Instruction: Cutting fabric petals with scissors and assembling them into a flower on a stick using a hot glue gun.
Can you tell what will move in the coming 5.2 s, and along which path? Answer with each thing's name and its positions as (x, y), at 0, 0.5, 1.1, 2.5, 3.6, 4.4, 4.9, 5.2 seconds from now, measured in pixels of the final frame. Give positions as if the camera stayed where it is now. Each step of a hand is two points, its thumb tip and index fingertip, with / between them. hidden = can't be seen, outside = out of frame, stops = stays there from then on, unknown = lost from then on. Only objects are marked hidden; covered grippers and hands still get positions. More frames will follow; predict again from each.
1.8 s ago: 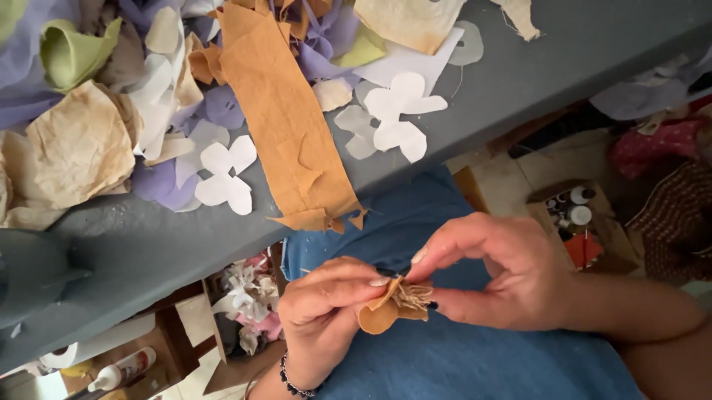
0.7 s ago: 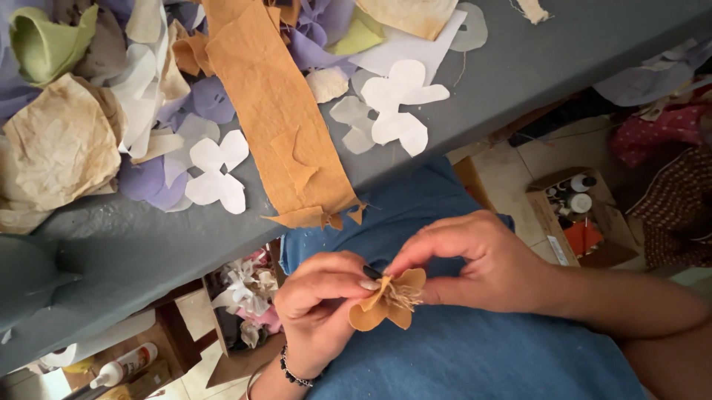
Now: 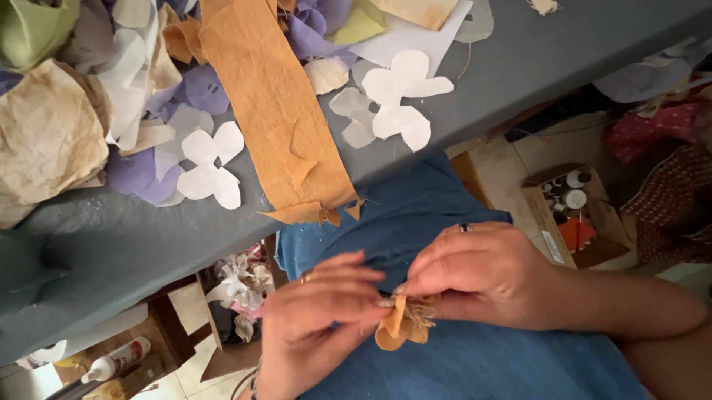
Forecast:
orange fabric flower on a stick: (405, 319) (405, 322) (403, 328) (383, 303) (412, 310) (374, 290) (380, 287) (381, 288)
left hand: (382, 320)/(387, 310) (378, 329)/(384, 315) (386, 322)/(385, 321) (363, 297)/(376, 283) (391, 309)/(399, 299) (354, 294)/(367, 279) (362, 284)/(365, 275) (364, 282)/(363, 278)
right hand: (415, 312)/(403, 290) (415, 311)/(402, 294) (409, 317)/(398, 306) (413, 281)/(393, 275) (399, 274)/(392, 280) (402, 307)/(394, 282) (386, 293)/(378, 269) (386, 287)/(379, 277)

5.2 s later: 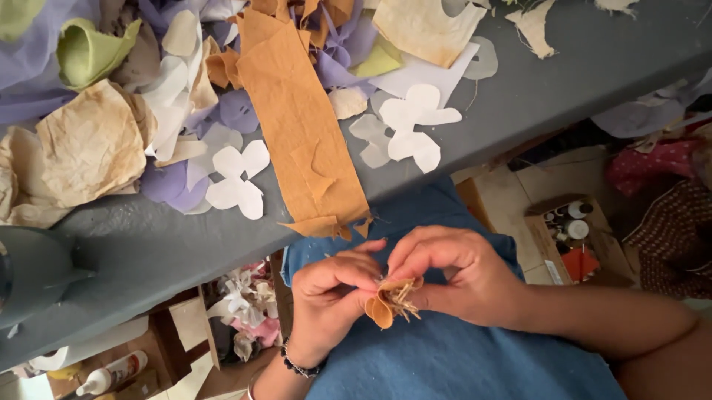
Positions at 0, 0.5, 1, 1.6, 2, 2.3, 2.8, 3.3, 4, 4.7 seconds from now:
orange fabric flower on a stick: (392, 299) (378, 282) (374, 278) (338, 239) (345, 205) (334, 214) (359, 228) (365, 230) (386, 232) (390, 246)
left hand: (376, 293)/(374, 290) (369, 278)/(371, 258) (366, 279)/(368, 270) (335, 261)/(332, 223) (343, 249)/(357, 230) (348, 237)/(354, 244) (363, 240)/(363, 230) (368, 242)/(366, 232) (380, 246)/(377, 239) (380, 250)/(377, 244)
right hand: (397, 298)/(391, 288) (404, 304)/(401, 249) (395, 287)/(402, 295) (382, 277)/(383, 249) (380, 248)/(367, 239) (389, 250)/(380, 231) (392, 248)/(385, 241) (384, 269)/(390, 244) (396, 258)/(396, 238) (401, 264)/(402, 212)

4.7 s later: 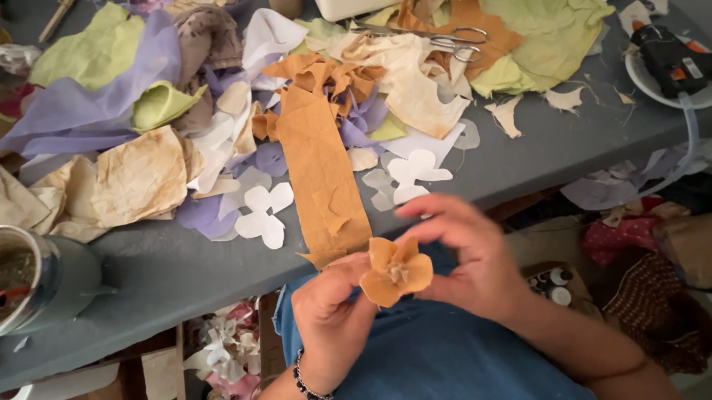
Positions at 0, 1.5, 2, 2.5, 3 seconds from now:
orange fabric flower on a stick: (396, 272) (419, 307) (410, 304) (418, 307) (415, 314)
left hand: (387, 277)/(385, 272) (403, 292)/(400, 298) (401, 300)/(397, 297) (401, 298)/(404, 298) (399, 312)/(404, 304)
right hand: (406, 284)/(407, 243) (414, 298)/(425, 295) (481, 303)/(425, 278) (426, 276)/(418, 276) (494, 267)/(481, 263)

